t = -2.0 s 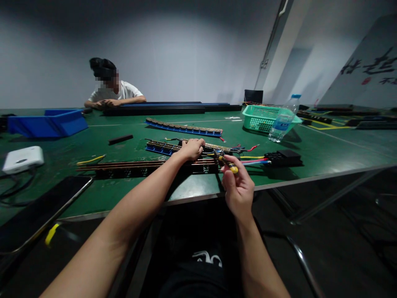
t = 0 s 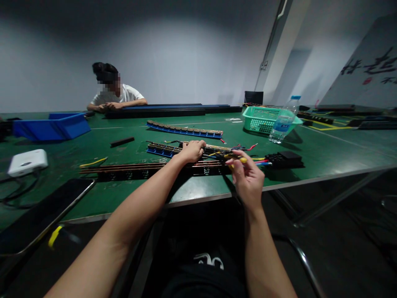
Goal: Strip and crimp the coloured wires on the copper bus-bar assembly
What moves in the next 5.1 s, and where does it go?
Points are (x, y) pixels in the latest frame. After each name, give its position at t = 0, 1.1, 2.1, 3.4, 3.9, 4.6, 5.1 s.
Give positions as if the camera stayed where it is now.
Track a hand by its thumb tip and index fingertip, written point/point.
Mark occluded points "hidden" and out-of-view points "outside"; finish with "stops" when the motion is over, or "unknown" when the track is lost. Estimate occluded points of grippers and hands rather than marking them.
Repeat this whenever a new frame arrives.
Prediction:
yellow-handled pliers: (233, 160) (246, 156) (221, 165) (216, 161) (232, 162) (270, 167) (236, 170)
right hand: (234, 160)/(231, 153) (244, 154)/(243, 150) (220, 169)/(219, 163) (211, 161)/(210, 158) (242, 162)/(238, 153) (280, 170)/(278, 153) (230, 176)/(226, 167)

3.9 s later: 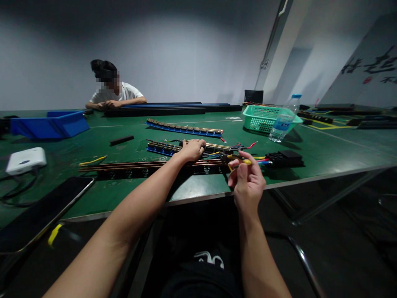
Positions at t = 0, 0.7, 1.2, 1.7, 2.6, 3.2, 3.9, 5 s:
yellow-handled pliers: (233, 161) (271, 166) (237, 169) (237, 170) (239, 169) (253, 174) (258, 174) (240, 153)
long black copper bus-bar assembly with coloured wires: (190, 168) (190, 167) (189, 165) (189, 164) (188, 163) (187, 163) stops
right hand: (243, 161)/(239, 152) (281, 169)/(279, 152) (230, 175)/(226, 166) (225, 175)/(229, 165) (223, 162)/(234, 169) (262, 143)/(251, 156) (249, 167)/(246, 166) (235, 152)/(232, 150)

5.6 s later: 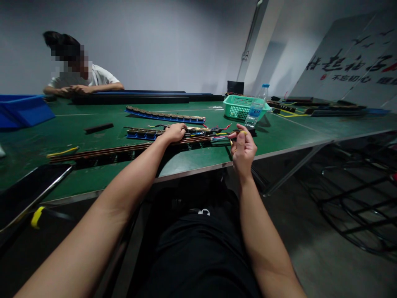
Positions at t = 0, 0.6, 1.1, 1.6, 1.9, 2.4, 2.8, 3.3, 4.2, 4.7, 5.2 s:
yellow-handled pliers: (223, 137) (230, 138) (211, 148) (225, 146) (228, 147) (221, 144) (213, 137) (195, 144) (204, 122) (203, 123) (192, 137)

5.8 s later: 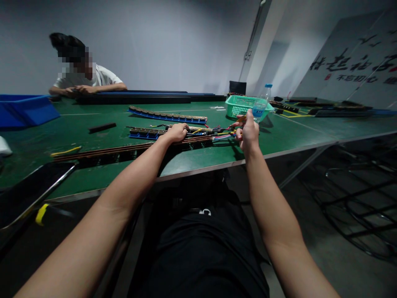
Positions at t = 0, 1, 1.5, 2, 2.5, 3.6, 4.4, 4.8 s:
yellow-handled pliers: (238, 127) (233, 133) (232, 138) (218, 146) (228, 144) (206, 137) (205, 138) (210, 135)
right hand: (252, 106)/(236, 116) (241, 124)/(231, 123) (241, 129)/(229, 129) (211, 151)/(212, 147) (220, 133)/(225, 139) (218, 124)/(204, 127) (215, 129)/(204, 129) (227, 133)/(217, 127)

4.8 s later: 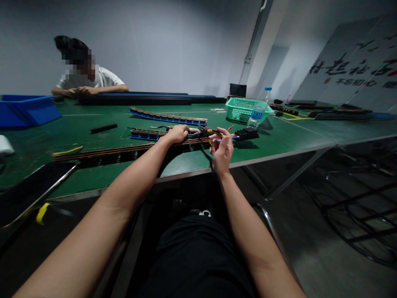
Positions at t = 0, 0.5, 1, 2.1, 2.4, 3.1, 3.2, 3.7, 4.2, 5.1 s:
yellow-handled pliers: (210, 137) (205, 137) (201, 136) (229, 131) (234, 132) (219, 134) (217, 135) (234, 136) (236, 142) (213, 151)
right hand: (226, 135)/(217, 128) (212, 130)/(204, 127) (202, 132)/(197, 129) (231, 130)/(231, 123) (240, 127)/(240, 122) (215, 134)/(215, 132) (213, 136)/(213, 133) (226, 137)/(233, 125) (234, 145)/(241, 131) (208, 160)/(207, 148)

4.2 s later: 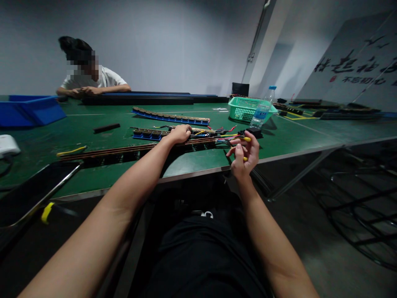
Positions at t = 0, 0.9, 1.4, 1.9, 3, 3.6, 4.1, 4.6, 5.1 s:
yellow-handled pliers: (240, 143) (216, 152) (231, 150) (221, 158) (208, 143) (194, 148) (209, 143) (214, 138) (206, 136)
right hand: (239, 146)/(246, 132) (212, 161)/(210, 148) (232, 132)/(228, 142) (216, 154)/(217, 147) (222, 131)/(211, 129) (187, 158)/(183, 148) (223, 133)/(212, 134) (218, 137)/(213, 131) (208, 135)/(204, 130)

